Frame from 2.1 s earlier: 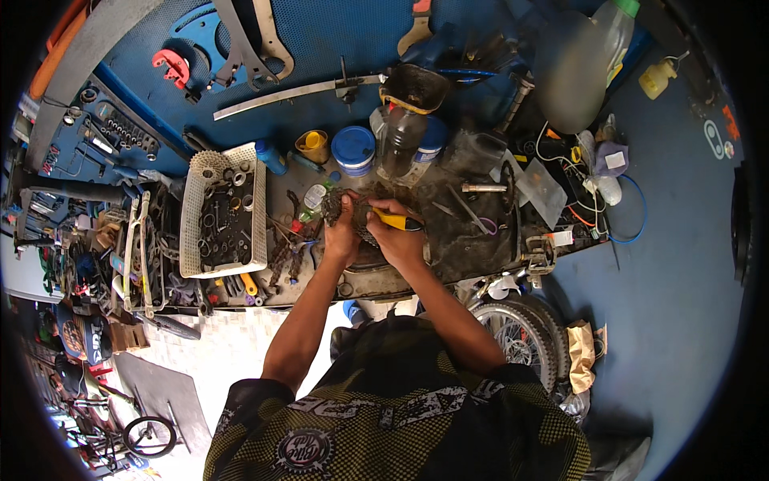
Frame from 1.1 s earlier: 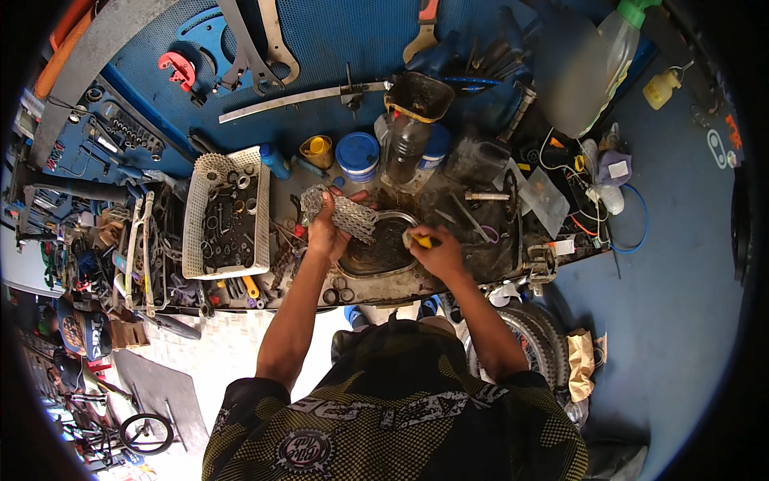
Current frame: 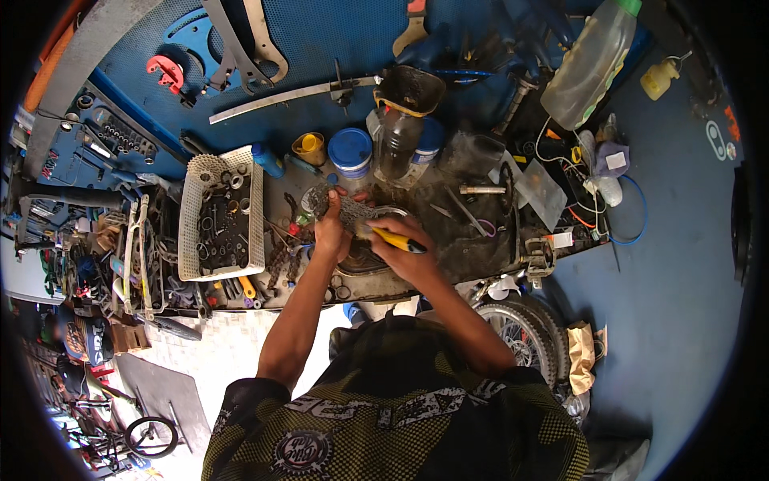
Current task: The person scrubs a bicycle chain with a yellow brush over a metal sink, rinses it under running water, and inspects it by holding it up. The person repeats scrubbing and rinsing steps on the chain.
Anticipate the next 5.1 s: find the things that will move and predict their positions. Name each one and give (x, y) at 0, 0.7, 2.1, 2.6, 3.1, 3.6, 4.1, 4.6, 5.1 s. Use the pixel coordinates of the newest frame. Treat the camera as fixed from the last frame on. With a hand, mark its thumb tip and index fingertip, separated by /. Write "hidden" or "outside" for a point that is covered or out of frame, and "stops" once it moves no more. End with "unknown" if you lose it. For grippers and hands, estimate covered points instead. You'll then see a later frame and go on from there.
bicycle chain: (340, 210) (344, 212) (354, 217) (355, 220) (353, 225) (354, 229) stops
yellow-handled brush: (394, 239) (383, 256) (383, 256) (383, 256) (383, 256) (383, 256) (383, 258) (404, 225) (390, 233)
left hand: (330, 189)/(345, 191) (348, 194)/(359, 194) (363, 230)/(366, 228) (366, 233)/(366, 231) (359, 235)/(362, 227) (358, 243)/(358, 235) (348, 241)/(336, 226) (356, 247)/(348, 243) (356, 246)/(348, 245)
right hand: (374, 240)/(372, 227) (405, 244)/(384, 229) (363, 211)/(374, 206) (364, 207)/(371, 206) (365, 222)/(371, 218) (372, 220)/(378, 215) (394, 252)/(380, 248) (389, 227)/(392, 215) (380, 239)/(378, 226)

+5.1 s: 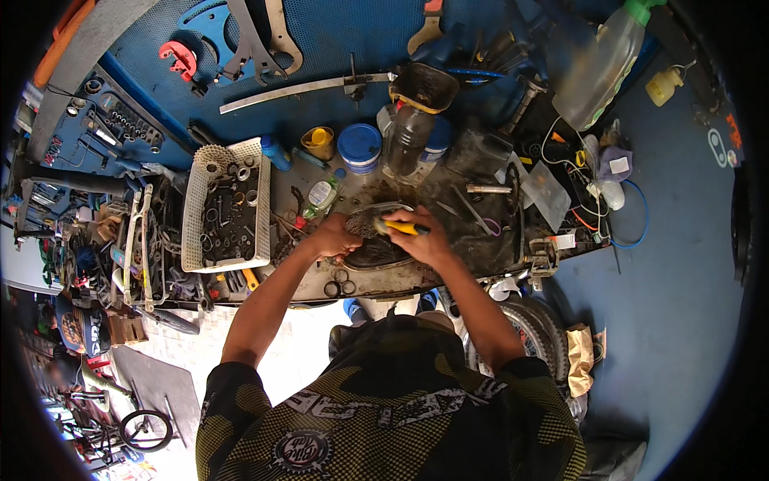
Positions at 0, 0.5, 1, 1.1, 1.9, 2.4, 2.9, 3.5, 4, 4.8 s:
yellow-handled brush: (402, 226) (401, 234) (415, 233) (412, 238) (416, 217) (417, 216) (423, 228) (409, 220) (406, 232) (419, 236)
right hand: (387, 235)/(385, 221) (391, 243)/(388, 229) (401, 237)/(406, 227) (399, 239)/(410, 233) (390, 206)/(397, 220) (397, 203)/(399, 217) (403, 224)/(410, 217) (385, 227)/(386, 219) (389, 238)/(390, 228) (405, 239)/(406, 226)

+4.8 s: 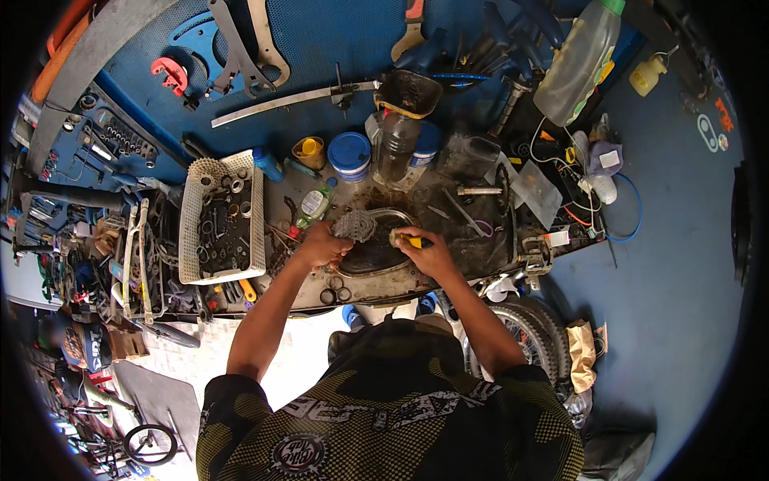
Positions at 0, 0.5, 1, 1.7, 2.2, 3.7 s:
right hand: (398, 244)/(398, 231) (390, 222)/(396, 231) (389, 228)/(397, 233) (392, 243)/(397, 235) (384, 233)/(390, 234) (396, 227)/(405, 227)

